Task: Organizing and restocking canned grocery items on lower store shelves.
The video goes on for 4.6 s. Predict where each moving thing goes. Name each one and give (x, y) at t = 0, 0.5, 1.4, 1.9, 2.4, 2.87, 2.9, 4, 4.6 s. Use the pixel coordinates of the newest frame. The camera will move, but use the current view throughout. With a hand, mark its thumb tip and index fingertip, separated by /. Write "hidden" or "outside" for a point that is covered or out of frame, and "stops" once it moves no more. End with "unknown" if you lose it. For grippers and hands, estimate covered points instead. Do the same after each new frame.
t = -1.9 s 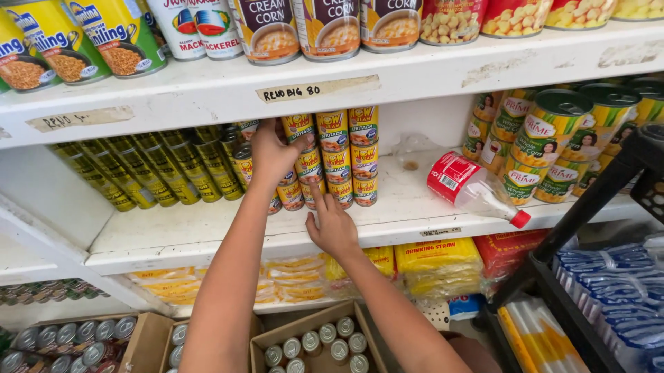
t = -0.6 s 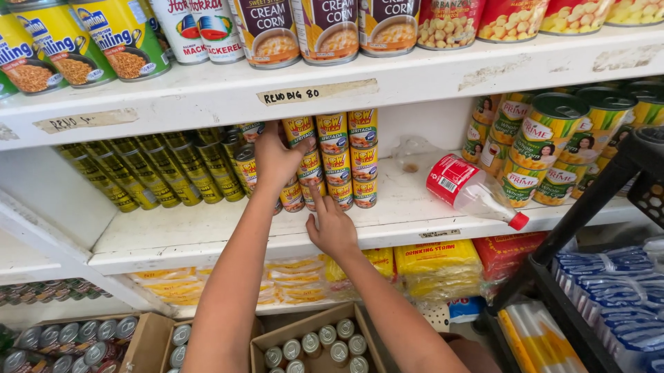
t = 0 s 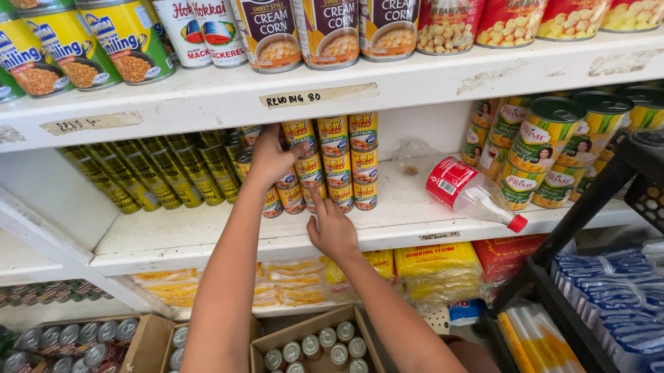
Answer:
yellow Wow Ulam afritada can: (300, 135) (301, 134) hidden hidden hidden hidden hidden (296, 122) (296, 122)
yellow Wow Ulam mechado can: (296, 369) (296, 369) (296, 369) (296, 369) (294, 362) (284, 319) (283, 314) (259, 230) (253, 129)
left hand: (308, 145)/(292, 122) (308, 149)/(293, 124) (288, 279)/(276, 264) outside/(282, 361) (299, 372)/(282, 358) (266, 319)/(270, 319) (263, 316)/(269, 316) (272, 241)/(260, 231) (272, 140)/(248, 129)
right hand: (312, 221)/(315, 184) (314, 219)/(319, 182) (296, 287)/(294, 272) outside/(327, 362) outside/(317, 356) (289, 338)/(294, 326) (288, 334)/(293, 323) (273, 253)/(278, 219) (289, 200)/(285, 170)

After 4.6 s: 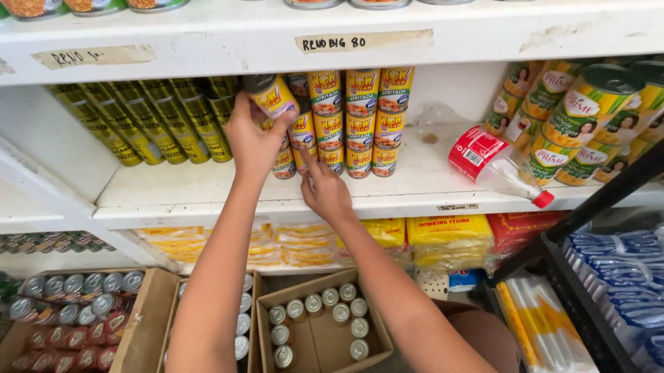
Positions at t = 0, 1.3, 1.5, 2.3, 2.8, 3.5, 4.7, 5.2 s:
yellow Wow Ulam mechado can: (272, 97) (289, 92) (289, 93) (292, 76) stops
yellow Wow Ulam afritada can: (284, 357) (284, 357) (284, 357) (284, 357) (284, 357) hidden (296, 261) (271, 222)
left hand: (292, 111)/(265, 97) (304, 103)/(274, 78) (304, 104)/(274, 77) (269, 124)/(229, 102) (280, 255)/(261, 244) (297, 345)/(296, 339) (282, 268)/(279, 254) (283, 235)/(269, 223)
right hand: (305, 178)/(303, 145) (304, 180)/(299, 146) (304, 180)/(299, 147) (305, 179)/(301, 147) (313, 232)/(308, 222) (330, 344)/(323, 336) (318, 264)/(296, 270) (291, 238)/(289, 213)

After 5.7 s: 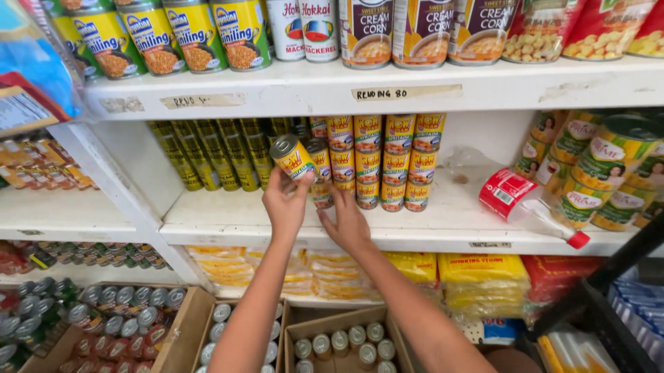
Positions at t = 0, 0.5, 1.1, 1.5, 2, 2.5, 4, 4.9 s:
yellow Wow Ulam afritada can: (294, 160) (308, 133) (310, 133) (309, 134) (309, 134) (307, 125) stops
yellow Wow Ulam can: (304, 368) (304, 368) (304, 368) (304, 368) (304, 368) (304, 368) (296, 364) (319, 331)
left hand: (308, 172)/(293, 159) (306, 142)/(297, 122) (313, 143)/(299, 122) (317, 143)/(298, 128) (320, 144)/(299, 136) (317, 197)/(293, 184) outside/(300, 349) (311, 325)/(304, 307)
right hand: (320, 213)/(331, 183) (319, 219)/(323, 181) (318, 220)/(320, 183) (318, 221)/(319, 183) (317, 221)/(319, 183) (316, 221)/(320, 201) outside (337, 336)/(331, 327)

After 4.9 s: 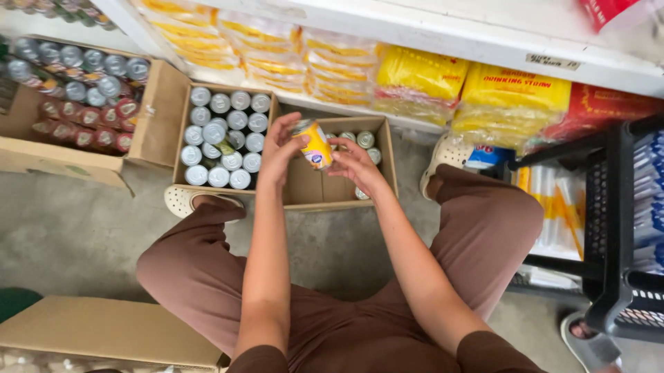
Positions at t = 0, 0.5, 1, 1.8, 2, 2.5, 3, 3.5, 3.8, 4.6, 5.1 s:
yellow Wow Ulam can: (313, 144) (345, 114) outside outside outside outside stops
yellow Wow Ulam can: (361, 165) (361, 165) (361, 165) (361, 165) (361, 165) (361, 165) (361, 165) (361, 165) (361, 165) (385, 173) (388, 175)
small open cardboard box: (334, 166) (334, 166) (334, 166) (334, 166) (334, 166) (334, 166) (326, 158) (320, 165) (328, 176) (352, 173) (361, 171)
left hand: (307, 140)/(299, 117) (332, 130)/(329, 111) (448, 11)/outside outside outside (423, 72)/(415, 27) (355, 213)/(345, 192) (336, 216)/(335, 199) (329, 226)/(335, 215) (347, 219)/(358, 213) (363, 210)/(367, 206)
right hand: (336, 154)/(329, 142) (353, 130)/(340, 123) (453, 19)/outside outside outside (464, 28)/outside (349, 185)/(349, 178) (346, 194)/(352, 191) (354, 202)/(359, 197) (372, 180)/(370, 161) (363, 176)/(381, 158)

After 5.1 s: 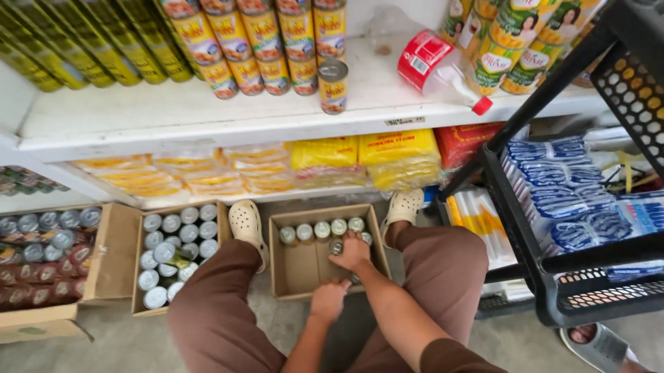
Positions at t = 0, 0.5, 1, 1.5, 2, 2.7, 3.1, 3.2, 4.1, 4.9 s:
yellow Wow Ulam can: (333, 87) (333, 87) (333, 87) (333, 87) (333, 87) (333, 87) (333, 87) (333, 87) (361, 88) hidden
yellow Wow Ulam can: (337, 248) (363, 166) (311, 119) (327, 97) (324, 90) (325, 86) (327, 85) (324, 88) (338, 88) hidden
small open cardboard box: (327, 252) (338, 261) stops
left hand: (340, 288)/(343, 284) (351, 181)/(338, 158) (321, 147)/(312, 131) (326, 132)/(301, 121) (319, 142)/(305, 123) (326, 154)/(306, 120) (328, 154)/(305, 119) (328, 153)/(299, 115) (334, 159)/(307, 120) (345, 250)/(340, 241)
right hand: (331, 257)/(343, 235) (356, 156)/(364, 148) (335, 143)/(337, 120) (334, 153)/(332, 118) (335, 162)/(335, 121) (328, 172)/(334, 119) (334, 170)/(339, 128) (343, 159)/(348, 123) (339, 166)/(346, 118) (362, 243)/(356, 233)

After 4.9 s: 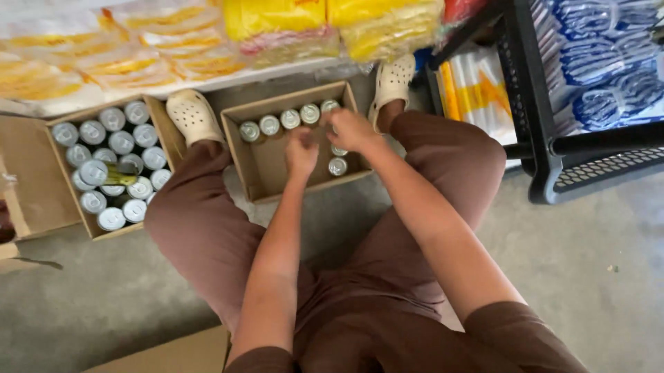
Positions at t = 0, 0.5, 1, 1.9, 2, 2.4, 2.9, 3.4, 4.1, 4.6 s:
yellow Wow Ulam mechado can: (337, 167) (333, 168) (328, 169) outside outside hidden hidden hidden hidden hidden
left hand: (313, 141)/(306, 131) (347, 181)/(327, 168) (333, 158)/(317, 154) (250, 37)/(248, 26) (245, 38)/(248, 30) (236, 33)/(220, 3) outside (208, 4)/outside (207, 12)/outside (201, 28)/outside
right hand: (330, 133)/(323, 122) (342, 169)/(338, 164) (324, 128)/(328, 119) (268, 59)/outside (260, 59)/outside (239, 48)/outside (212, 62)/outside (224, 68)/outside (212, 64)/outside (221, 60)/outside

